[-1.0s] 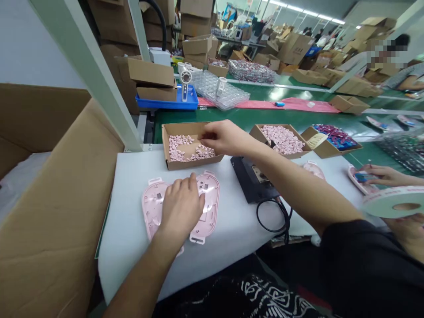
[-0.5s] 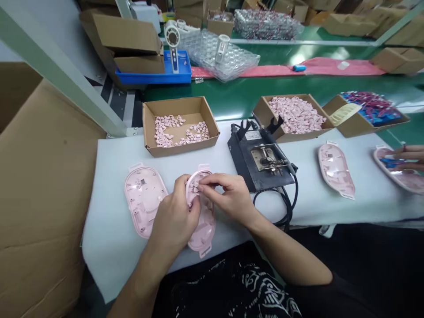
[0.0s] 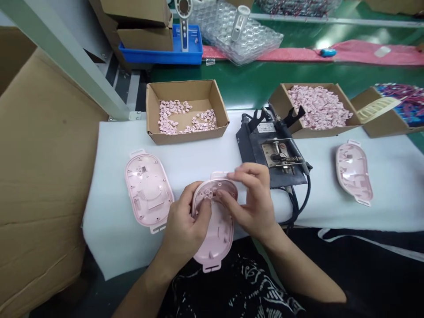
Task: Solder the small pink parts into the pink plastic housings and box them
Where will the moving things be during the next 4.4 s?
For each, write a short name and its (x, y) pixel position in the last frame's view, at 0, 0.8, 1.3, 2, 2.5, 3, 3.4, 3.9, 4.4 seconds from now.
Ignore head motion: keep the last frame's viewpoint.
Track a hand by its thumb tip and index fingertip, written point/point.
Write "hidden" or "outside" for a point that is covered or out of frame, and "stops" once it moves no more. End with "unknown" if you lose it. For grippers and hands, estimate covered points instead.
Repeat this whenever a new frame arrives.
pink plastic housing: (214, 222) (216, 213) (211, 203) (213, 201) stops
black soldering iron: (297, 156) (297, 156) (322, 125) (277, 187) (272, 188) stops
small pink button part: (211, 193) (209, 188) (204, 181) (205, 180) stops
left hand: (209, 197)/(210, 185) (216, 190)/(215, 185) (210, 179)/(207, 177) (207, 182)/(208, 177) stops
right hand: (221, 189)/(225, 176) (300, 154)/(309, 137) (329, 135)/(318, 128) (265, 193)/(267, 188) (261, 191)/(263, 192) stops

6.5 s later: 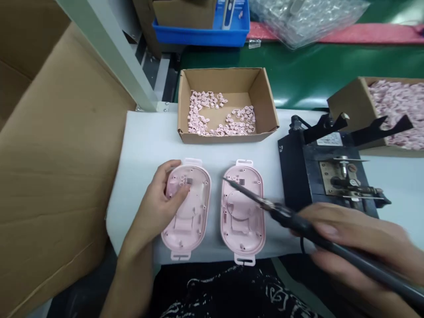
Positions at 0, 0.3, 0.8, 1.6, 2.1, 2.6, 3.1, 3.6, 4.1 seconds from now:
pink plastic housing: (186, 209) (193, 215) (195, 213) (196, 211) (195, 211) (195, 212) (195, 212) (195, 212) (190, 208)
black soldering iron: (321, 240) (270, 222) (267, 223) (266, 218) (265, 217) (266, 218) (264, 216) (265, 217) outside
left hand: (188, 183)/(180, 164) (192, 187)/(196, 171) (192, 188)/(197, 172) (192, 189)/(196, 173) (192, 188)/(197, 173) (192, 188)/(197, 172) (192, 189)/(197, 172) (192, 189)/(197, 172) (191, 182)/(189, 170)
right hand: (304, 241)/(311, 228) (250, 214)/(249, 212) (257, 212)/(252, 215) (254, 206)/(252, 210) (259, 207)/(254, 211) (256, 207)/(252, 211) (256, 207)/(251, 211) (258, 208)/(256, 215) (409, 170)/outside

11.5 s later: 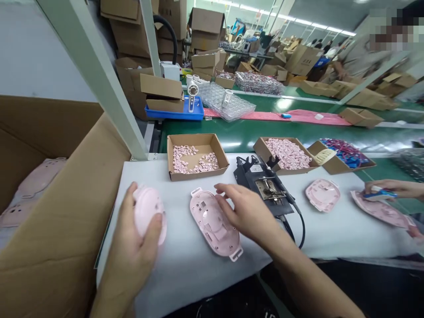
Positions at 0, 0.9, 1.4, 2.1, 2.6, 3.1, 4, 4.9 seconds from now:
pink plastic housing: (150, 215) (157, 228) (164, 232) stops
small pink button part: hidden (181, 175) (206, 232) (217, 230) (217, 230) (218, 226) (217, 232) (219, 236)
left hand: (162, 212)/(137, 183) (171, 229)/(166, 200) (200, 236)/(205, 233) (210, 239)/(218, 238) (210, 241)/(224, 238) (215, 244)/(230, 244) (220, 238)/(221, 231) (210, 232)/(218, 233)
right hand: (217, 196)/(212, 188) (180, 178)/(182, 174) (210, 239)/(212, 236) (221, 232)/(220, 222) (228, 234)/(217, 227) (223, 229)/(223, 221) (233, 243)/(230, 243) (229, 236)/(229, 234)

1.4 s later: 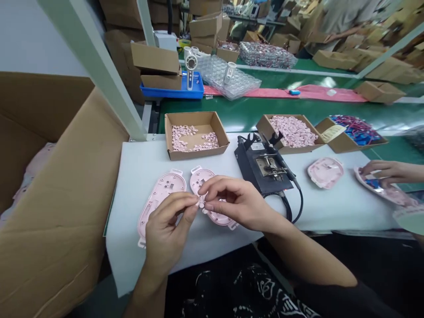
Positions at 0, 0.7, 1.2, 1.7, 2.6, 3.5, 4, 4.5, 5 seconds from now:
small pink button part: (201, 201) (213, 201) (214, 201) (214, 197) (213, 202) (215, 206) (212, 199) (209, 206) (209, 202)
left hand: (196, 206)/(201, 202) (207, 209)/(214, 207) (207, 212)/(220, 207) (212, 214)/(225, 212) (217, 209)/(217, 202) (207, 203)/(215, 205) (214, 206)/(223, 211) (204, 200)/(218, 207) (208, 206)/(211, 199)
right hand: (206, 207)/(208, 204) (217, 202)/(217, 193) (224, 205)/(213, 197) (220, 200)/(220, 192) (229, 211)/(224, 209) (225, 206)/(224, 202) (221, 205)/(221, 201) (217, 210)/(213, 209) (216, 206)/(213, 203)

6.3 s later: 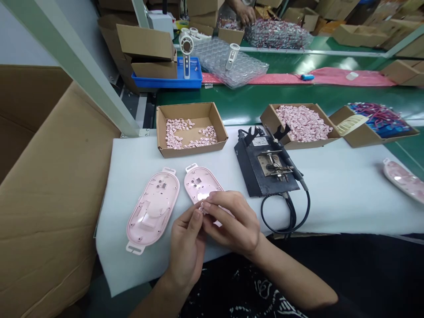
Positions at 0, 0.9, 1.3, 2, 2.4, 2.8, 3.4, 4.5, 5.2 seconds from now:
pink plastic housing: (206, 193) (206, 193) (206, 193) (207, 202) (208, 207) (208, 208) (209, 208) (207, 212) (207, 212)
small pink button part: (202, 208) (203, 221) (191, 201) (193, 184) (199, 185) (199, 185) (198, 184) hidden hidden
small pink button part: hidden hidden hidden hidden hidden hidden hidden (152, 206) (148, 195)
left hand: (199, 208)/(210, 212) (197, 216)/(200, 210) (187, 204)/(183, 191) (204, 209)/(208, 203) (199, 211)/(203, 191) (200, 210)/(205, 192) (199, 211)/(205, 197) (156, 209)/(150, 194) (145, 199)/(149, 197)
right hand: (204, 214)/(204, 206) (204, 222)/(184, 203) (192, 204)/(184, 200) (193, 183)/(192, 185) (204, 182)/(199, 169) (203, 183)/(199, 168) (203, 182)/(199, 169) (164, 205)/(160, 204) (150, 196)/(140, 193)

